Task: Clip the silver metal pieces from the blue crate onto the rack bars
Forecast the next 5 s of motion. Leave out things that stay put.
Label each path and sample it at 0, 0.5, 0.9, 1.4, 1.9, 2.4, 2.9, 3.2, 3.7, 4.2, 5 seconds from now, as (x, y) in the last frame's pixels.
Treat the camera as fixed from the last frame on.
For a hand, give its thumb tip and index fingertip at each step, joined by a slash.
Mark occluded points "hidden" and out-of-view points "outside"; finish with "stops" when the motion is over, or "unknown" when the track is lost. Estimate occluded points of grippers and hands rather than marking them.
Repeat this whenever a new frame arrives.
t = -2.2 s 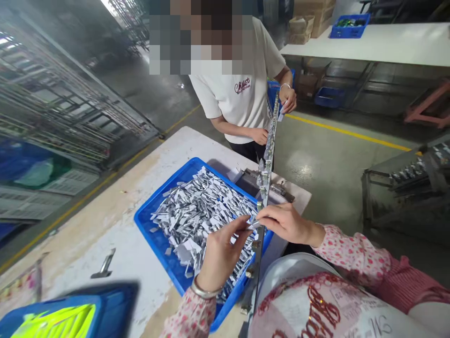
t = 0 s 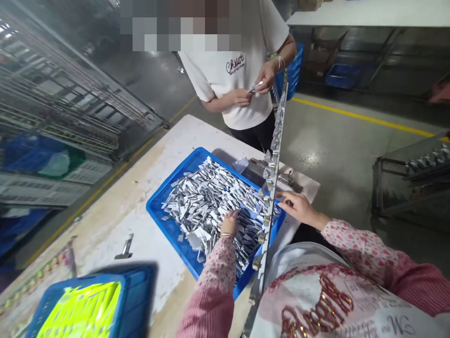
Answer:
long metal rack bar with clips: (272, 178) (271, 181) (270, 182) (270, 183) (270, 184) (273, 180) (273, 184) (272, 186) (275, 192) (275, 192) (271, 192)
silver metal piece: hidden (226, 213) (262, 239) (236, 217) (245, 211) (261, 219) hidden hidden hidden hidden hidden
silver metal piece: hidden hidden hidden hidden hidden hidden hidden hidden (261, 277) (253, 258) (239, 227)
left hand: (237, 220)/(241, 213) (230, 213)/(230, 215) (254, 259)/(251, 253) (246, 221)/(244, 218) (250, 216)/(248, 209) (259, 221)/(262, 217) (246, 218)/(247, 214) (252, 218)/(250, 218) (245, 293)/(236, 290) (251, 263)/(257, 249) (245, 234)/(244, 226)
right hand: (278, 204)/(276, 198) (281, 215)/(275, 206) (270, 233)/(263, 233) (266, 225)/(265, 210) (255, 223)/(260, 217) (259, 226)/(264, 219) (267, 227)/(265, 216) (278, 224)/(274, 219) (273, 294)/(255, 268) (257, 273)/(252, 265) (251, 235)/(257, 227)

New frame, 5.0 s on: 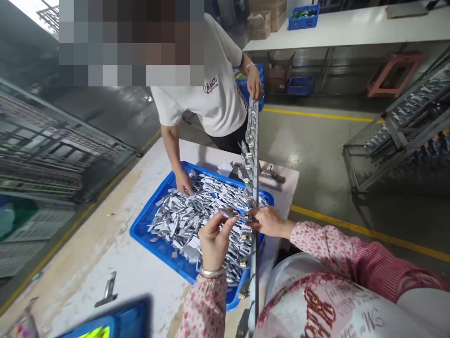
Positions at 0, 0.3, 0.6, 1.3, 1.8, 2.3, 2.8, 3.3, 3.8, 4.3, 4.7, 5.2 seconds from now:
long metal rack bar with clips: (255, 183) (256, 183) (255, 183) (254, 185) (250, 193) (254, 193) (256, 184) (256, 183) (256, 188) (253, 192) (246, 204) (246, 204)
silver metal piece: (230, 214) (241, 217) (243, 218) hidden hidden hidden hidden hidden hidden hidden hidden hidden
silver metal piece: hidden hidden hidden hidden (244, 282) (216, 255) (231, 235) (244, 239) hidden hidden hidden hidden
silver metal piece: hidden hidden hidden hidden hidden hidden hidden hidden hidden hidden (238, 300) (232, 287)
left hand: (236, 218)/(234, 213) (242, 218)/(243, 214) (235, 220)/(235, 210) (235, 230)/(236, 230) (230, 296)/(231, 300) (234, 265)/(224, 249) (237, 239)/(232, 231) (244, 242)/(246, 235) (241, 233)/(243, 224) (239, 235)/(237, 237) (216, 313)/(213, 314) (231, 290)/(232, 275)
right hand: (245, 226)/(249, 219) (247, 225)/(250, 221) (247, 228)/(250, 220) (256, 226)/(253, 216) (251, 278)/(242, 275) (256, 243)/(251, 227) (248, 243)/(249, 236) (251, 243)/(252, 238) (253, 247)/(253, 239) (263, 239)/(258, 229) (250, 322)/(236, 288) (234, 300)/(234, 291)

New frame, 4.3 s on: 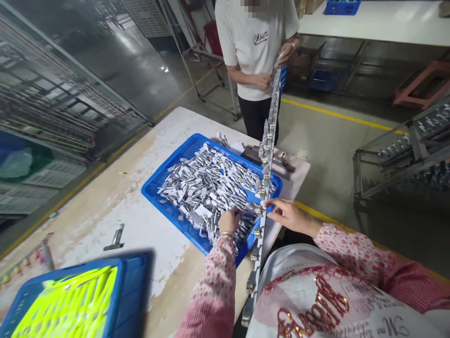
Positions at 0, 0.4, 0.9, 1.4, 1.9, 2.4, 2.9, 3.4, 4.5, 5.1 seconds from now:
long metal rack bar with clips: (268, 169) (264, 175) (264, 175) (264, 176) (265, 173) (268, 172) (268, 171) (266, 175) (280, 195) (270, 175)
silver metal piece: hidden (247, 256) (242, 244) (216, 228) (233, 225) (245, 229) (251, 228) hidden hidden hidden
silver metal piece: hidden hidden hidden hidden hidden hidden hidden hidden (271, 325) (224, 241)
left hand: (241, 212)/(239, 213) (226, 262)/(221, 264) (238, 249)/(242, 235) (232, 230)/(227, 225) (234, 229)/(234, 220) (242, 233)/(247, 224) (244, 230)/(249, 220) (232, 213)/(233, 205) outside/(255, 336) (236, 249)/(231, 239)
right hand: (269, 216)/(265, 207) (259, 273)/(247, 246) (247, 253)/(245, 247) (244, 237)/(248, 220) (243, 232)/(249, 225) (246, 237)/(254, 227) (250, 237)/(257, 228) (256, 238)/(257, 225) (282, 333)/(266, 314) (252, 256)/(256, 237)

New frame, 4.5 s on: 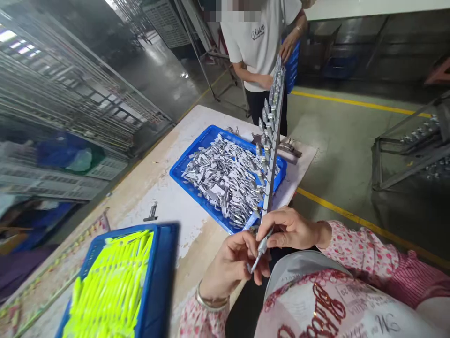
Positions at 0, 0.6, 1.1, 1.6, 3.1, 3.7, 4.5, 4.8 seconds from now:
silver metal piece: (262, 249) (230, 201) (250, 205) hidden hidden hidden hidden hidden
silver metal piece: hidden hidden hidden hidden (223, 235) (235, 222) hidden hidden
left hand: (253, 271)/(250, 260) (240, 208)/(236, 202) (255, 209)/(253, 206) (237, 195)/(241, 187) (231, 231)/(227, 226) (240, 227)/(235, 215) (231, 204)/(234, 198) (240, 196)/(240, 191)
right hand: (268, 250)/(258, 243) (256, 222)/(260, 209) (260, 215)/(264, 213) (261, 220)/(264, 214) (254, 242)/(255, 228) (254, 232)/(258, 229) (259, 240)/(263, 232) (261, 241)/(263, 232)

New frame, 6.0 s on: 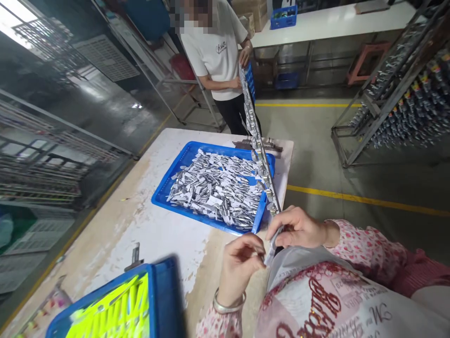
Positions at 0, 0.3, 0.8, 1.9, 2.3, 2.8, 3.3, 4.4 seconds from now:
silver metal piece: hidden hidden hidden (283, 207) (283, 207) (283, 207) (275, 205) (277, 184)
silver metal piece: (273, 244) (269, 236) (258, 229) (287, 222) (293, 218) (293, 217) (297, 205) (297, 205)
left hand: (266, 258)/(261, 259) (261, 245)/(266, 234) (261, 231)/(259, 229) (274, 233)/(273, 229) (274, 230)/(277, 226) (260, 222)/(261, 211) (266, 211)/(269, 207) (267, 193)/(268, 189)
right hand: (273, 245)/(266, 240) (268, 241)/(263, 235) (278, 242)/(279, 220) (275, 237)/(277, 231) (274, 234)/(278, 230) (283, 226)/(280, 222) (265, 221)/(270, 217) (268, 204)/(274, 202)

